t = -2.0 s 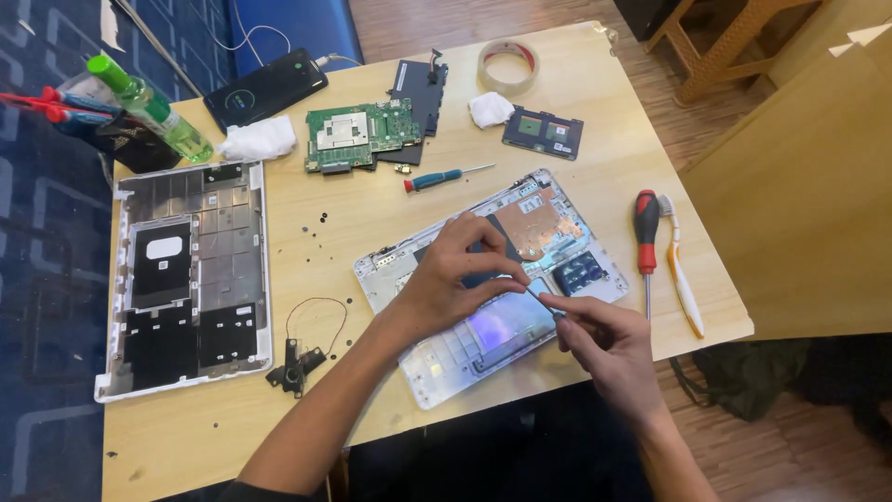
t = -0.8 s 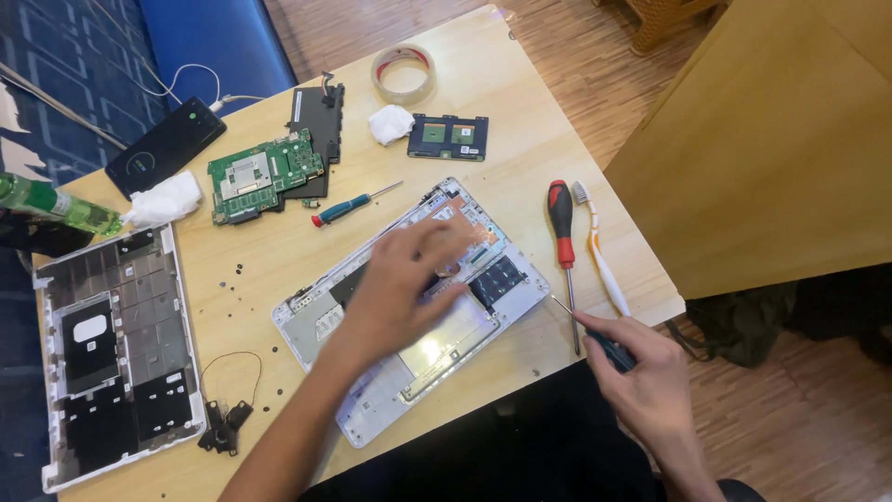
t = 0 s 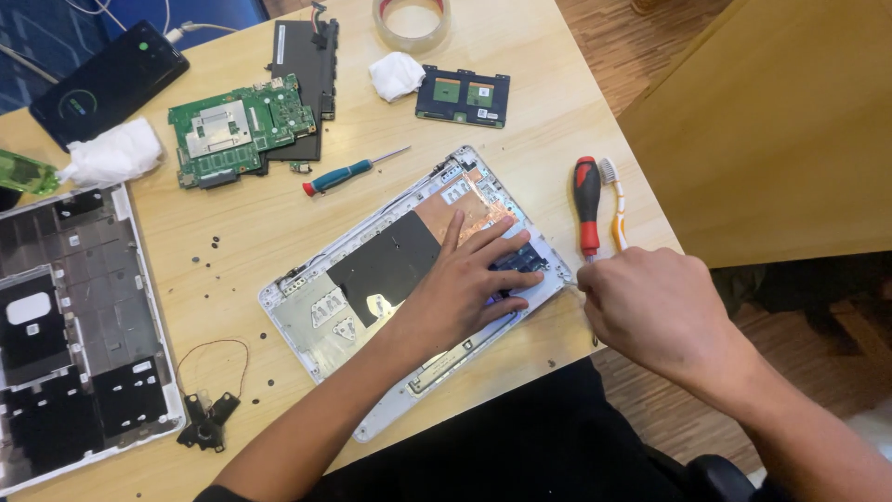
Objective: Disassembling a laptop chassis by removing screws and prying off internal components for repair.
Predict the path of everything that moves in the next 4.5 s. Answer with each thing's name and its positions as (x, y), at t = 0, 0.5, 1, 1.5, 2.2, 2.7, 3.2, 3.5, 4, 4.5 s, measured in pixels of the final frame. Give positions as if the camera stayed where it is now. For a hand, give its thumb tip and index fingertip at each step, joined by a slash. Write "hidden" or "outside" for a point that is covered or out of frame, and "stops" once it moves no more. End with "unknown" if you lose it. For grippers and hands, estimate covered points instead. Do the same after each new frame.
white laptop keyboard chassis with copper foil: (415, 287) (414, 289) (418, 289) (412, 288) (417, 290) (412, 288) (412, 297) (409, 301) (397, 329) (411, 301)
small teal precision screwdriver: (583, 287) (603, 306) (582, 293) (587, 302) (585, 293) (584, 294) (610, 326) (609, 336) (598, 382) (580, 354)
left hand: (530, 307)/(538, 284) (535, 330)/(538, 295) (530, 330)/(541, 292) (519, 337)/(539, 295) (514, 335)/(536, 296) (513, 333)/(535, 293) (518, 336)/(537, 293) (531, 324)/(549, 274) (519, 320)/(508, 314) (406, 252)/(378, 264)
right hand: (593, 297)/(609, 307) (605, 311)/(602, 306) (613, 288)/(619, 304) (593, 317)/(583, 301) (602, 308)/(599, 300) (601, 316)/(584, 292) (594, 320)/(582, 305) (601, 339)/(589, 322) (604, 391)/(590, 363) (573, 359)/(572, 336)

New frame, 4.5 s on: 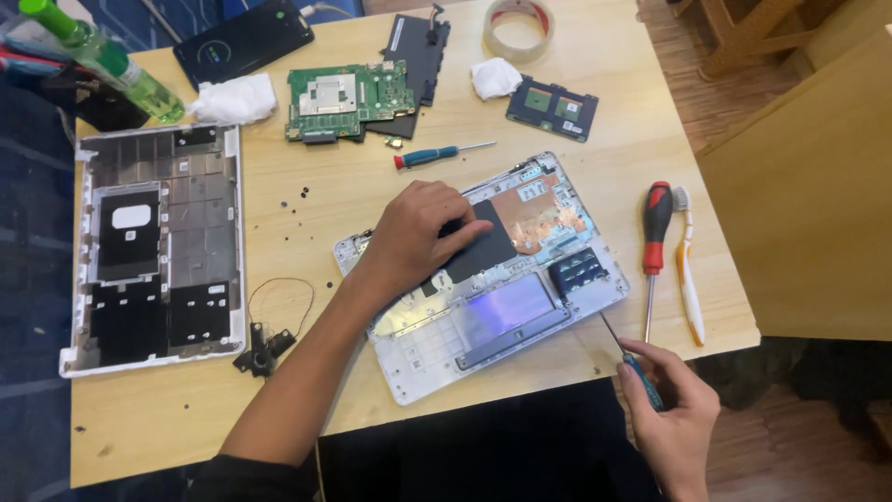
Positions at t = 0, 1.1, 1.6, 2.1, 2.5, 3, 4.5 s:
small teal precision screwdriver: (631, 363) (571, 362) (567, 362) (452, 409) (436, 405) (430, 391) (422, 394)
left hand: (490, 227)/(460, 234) (456, 208)/(450, 203) (482, 233)/(463, 198) (492, 228)/(467, 197) (491, 226)/(466, 196) (492, 221)/(461, 197) (504, 231)/(476, 207)
right hand: (623, 366)/(626, 343) (569, 363)/(565, 350) (566, 360)/(563, 348) (459, 417)/(439, 394) (440, 421)/(425, 391) (435, 408)/(424, 388) (438, 396)/(438, 400)

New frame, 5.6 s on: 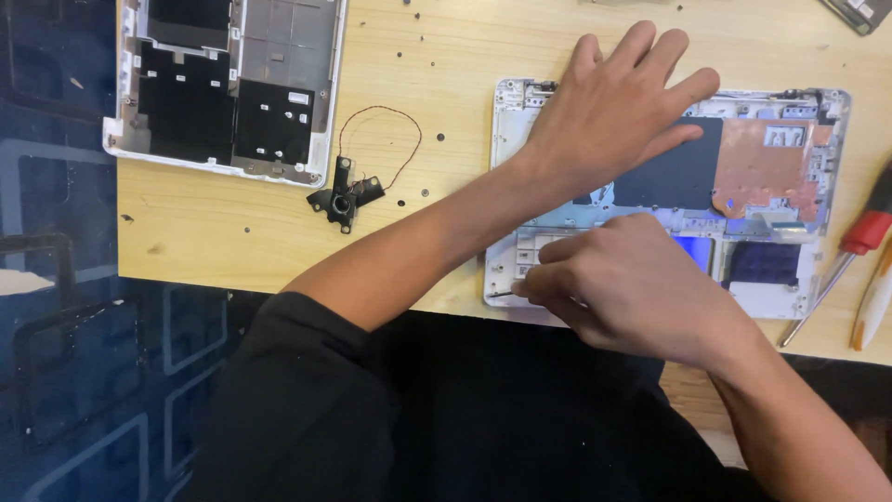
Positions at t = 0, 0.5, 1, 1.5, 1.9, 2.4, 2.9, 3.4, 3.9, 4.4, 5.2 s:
white laptop keyboard chassis with copper foil: (663, 199) (666, 201) (663, 207) (661, 185) (692, 194) (692, 194) (674, 171) (672, 163) (668, 161) stops
small teal precision screwdriver: (523, 294) (520, 308) (513, 294) (685, 326) (721, 285) (714, 306) (711, 334) (580, 319) (567, 308) stops
left hand: (697, 126)/(686, 85) (696, 121)/(684, 87) (698, 127)/(691, 92) (682, 92)/(678, 71) (737, 242)/(759, 234) (716, 45)/(697, 75) (673, 121)/(684, 76) (669, 116)/(681, 73) stops
right hand: (552, 288)/(576, 309) (557, 339)/(538, 320) (538, 309)/(514, 293) (671, 322)/(668, 304) (723, 297)/(717, 268) (720, 312)/(712, 284) (700, 338)/(709, 320) (580, 333)/(578, 313) (573, 334)/(568, 306) (567, 339)/(566, 305) (566, 341)/(564, 306)

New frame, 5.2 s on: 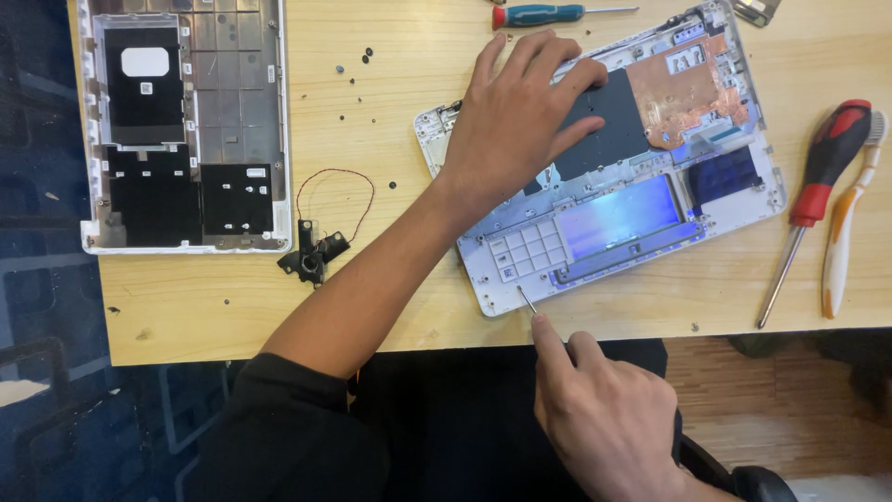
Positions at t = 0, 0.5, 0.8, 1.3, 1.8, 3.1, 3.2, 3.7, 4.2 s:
small teal precision screwdriver: (541, 321) (546, 325) (548, 328) (547, 325) (546, 322) (543, 319) (541, 314) (596, 335) (569, 294)
right hand: (550, 351)/(540, 317) (555, 353)/(538, 308) (557, 353)/(540, 311) (557, 349)/(538, 308) (550, 343)/(536, 303) (537, 339)/(532, 299) (544, 334)/(535, 301) (587, 333)/(577, 317) (580, 301)/(572, 291)

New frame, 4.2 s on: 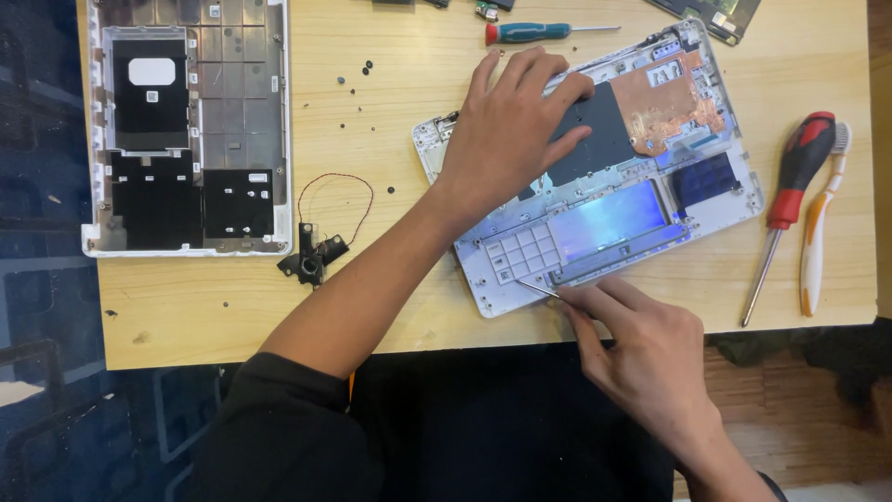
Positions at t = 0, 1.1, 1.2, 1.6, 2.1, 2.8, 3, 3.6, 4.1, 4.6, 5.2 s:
small teal precision screwdriver: (560, 297) (557, 316) (538, 336) (570, 310) (565, 321) (567, 325) (563, 329) (568, 313) (568, 303) stops
right hand: (571, 303)/(563, 294) (556, 316)/(559, 318) (533, 333)/(537, 331) (597, 361)/(574, 303) (576, 361)/(562, 309) (580, 381)/(564, 310) (585, 369)/(559, 310) (577, 353)/(569, 309) (597, 338)/(589, 328) (584, 344)/(568, 304) (590, 337)/(571, 307)

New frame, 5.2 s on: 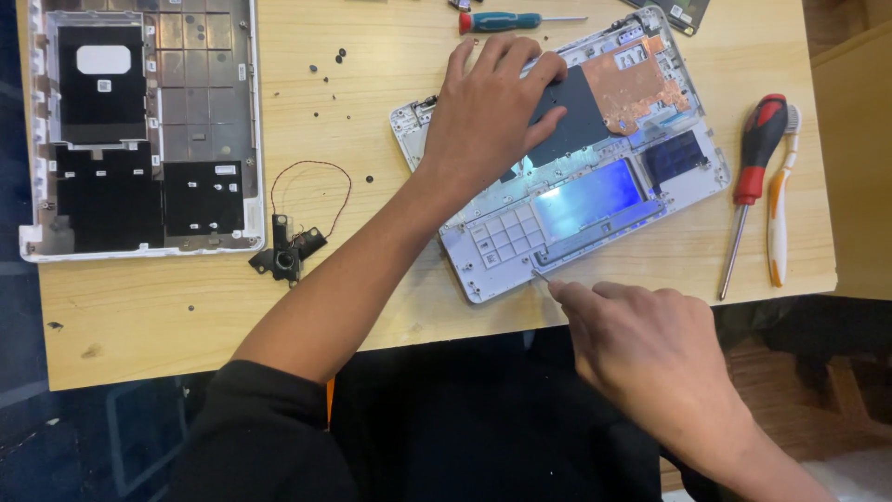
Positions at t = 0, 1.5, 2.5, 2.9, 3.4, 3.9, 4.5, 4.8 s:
white laptop keyboard chassis with copper foil: (560, 155) (584, 131) (584, 131) (576, 129) (572, 126) (570, 125) (567, 122) (560, 121)
small teal precision screwdriver: (553, 286) (669, 245) (739, 270) (738, 261) (569, 246) (578, 239) (556, 226) (556, 211)
left hand: (561, 107)/(552, 76) (665, 215)/(647, 198) outside/(436, 1) (529, 43)/(540, 27) (547, 107)/(555, 70) (552, 110)/(555, 68) (558, 117)/(557, 71) (554, 120)/(557, 67)
right hand: (578, 318)/(558, 290) (670, 252)/(659, 237) (747, 287)/(749, 247) (741, 260)/(743, 234) (565, 249)/(562, 228) (569, 243)/(576, 242) (562, 249)/(576, 253) (565, 232)/(583, 242)

